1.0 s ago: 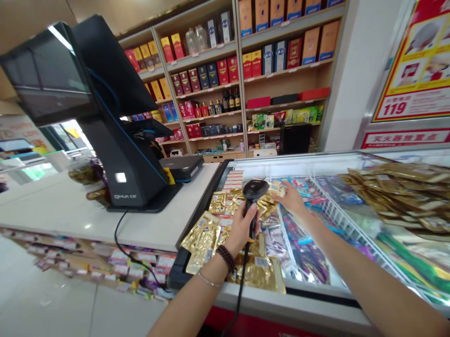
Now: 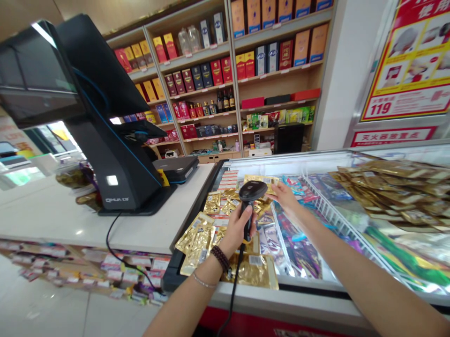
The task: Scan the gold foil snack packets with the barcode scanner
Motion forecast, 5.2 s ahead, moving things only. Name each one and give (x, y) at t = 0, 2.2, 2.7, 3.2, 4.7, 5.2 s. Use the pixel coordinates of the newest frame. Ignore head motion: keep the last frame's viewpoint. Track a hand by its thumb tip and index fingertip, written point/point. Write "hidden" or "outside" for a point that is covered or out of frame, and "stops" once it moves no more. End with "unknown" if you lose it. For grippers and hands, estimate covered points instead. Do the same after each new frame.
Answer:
black handheld barcode scanner: (250, 201) (213, 197) (213, 201) (227, 202) (236, 205) (235, 205)
gold foil snack packet: hidden (246, 194) (242, 194) (258, 189) stops
left hand: (254, 205)/(252, 213) (217, 195)/(220, 207) (217, 200)/(219, 207) (231, 205)/(234, 208) (240, 208)/(241, 213) (239, 209)/(241, 213)
right hand: (266, 182)/(268, 185) (245, 187)/(251, 190) (246, 191)/(253, 194) (266, 181)/(270, 184) stops

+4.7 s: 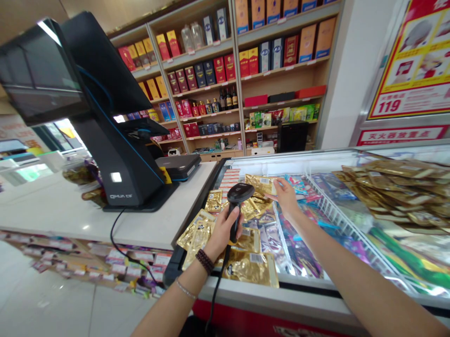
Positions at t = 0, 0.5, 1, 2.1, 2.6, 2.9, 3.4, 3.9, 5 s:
black handheld barcode scanner: (238, 203) (236, 203) (240, 205) hidden (220, 200) (224, 201) (230, 203) stops
gold foil snack packet: hidden hidden hidden hidden (260, 192) (254, 194) (254, 188) (248, 182) (252, 186)

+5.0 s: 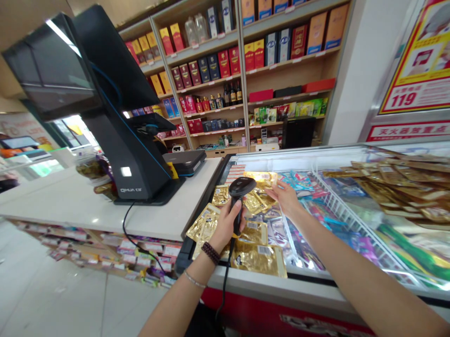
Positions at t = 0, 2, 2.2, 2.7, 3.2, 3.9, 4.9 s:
black handheld barcode scanner: (239, 197) (224, 194) (224, 194) (227, 196) (236, 196) (241, 198) (233, 196)
gold foil snack packet: hidden (269, 189) (269, 189) (265, 191) (278, 177) (270, 179) (335, 163)
left hand: (243, 199)/(243, 208) (230, 192)/(231, 207) (231, 191)/(232, 205) (233, 194)/(232, 204) (242, 198)/(240, 204) (244, 202)/(247, 205) (240, 195)/(237, 209)
right hand: (266, 183)/(271, 181) (383, 144)/(374, 149) (310, 165)/(309, 166) (264, 191)/(271, 186) (282, 181)/(289, 176) (275, 180)/(281, 173) (337, 166)/(343, 168)

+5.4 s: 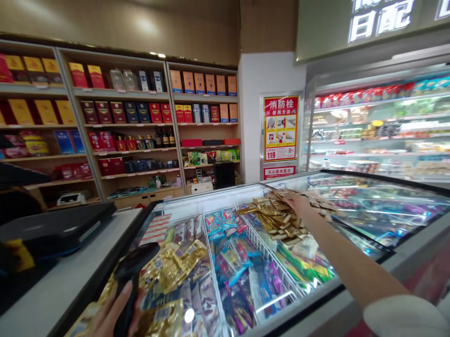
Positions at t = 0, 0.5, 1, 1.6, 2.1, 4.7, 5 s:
black handheld barcode scanner: (128, 281) (128, 281) (120, 283) (133, 281) (143, 281) (127, 281) (125, 283)
gold foil snack packet: (171, 265) (171, 265) (171, 265) (190, 238) (197, 229) hidden hidden

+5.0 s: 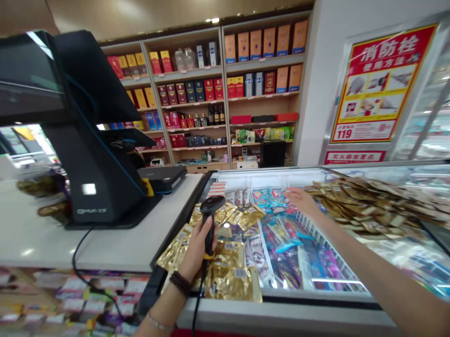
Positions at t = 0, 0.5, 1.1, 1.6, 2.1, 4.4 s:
black handheld barcode scanner: (210, 216) (214, 217) (218, 217) (222, 218) (223, 219) (207, 215)
gold foil snack packet: (250, 217) (248, 221) (261, 203) (244, 202) (244, 203) hidden
left hand: (216, 215)/(216, 228) (220, 217)/(221, 222) (223, 220)/(220, 228) (226, 222)/(224, 230) (226, 222)/(225, 231) (217, 212)/(214, 220)
right hand: (281, 193)/(286, 192) (254, 225)/(258, 211) (268, 202)/(273, 200) (249, 207)/(254, 202) (248, 208)/(254, 203) (328, 170)/(326, 173)

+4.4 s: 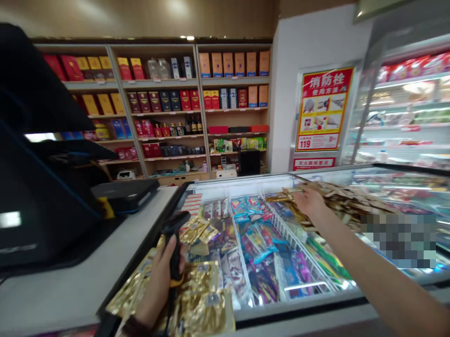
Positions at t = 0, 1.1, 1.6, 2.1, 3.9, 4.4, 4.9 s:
black handheld barcode scanner: (173, 238) (178, 236) (185, 237) (192, 238) (189, 238) (187, 238) (181, 237)
gold foil snack packet: (195, 229) (212, 223) (226, 226) (225, 212) (295, 186) (316, 191) hidden
left hand: (183, 234)/(183, 242) (184, 234)/(183, 246) (192, 237)/(191, 245) (196, 243)/(194, 252) (197, 243)/(193, 247) (195, 240)/(192, 251) (187, 237)/(186, 249)
right hand: (292, 178)/(291, 181) (224, 218)/(226, 219) (228, 220)/(234, 213) (234, 208)/(239, 205) (298, 185)/(303, 182) (326, 180)/(328, 182) unknown

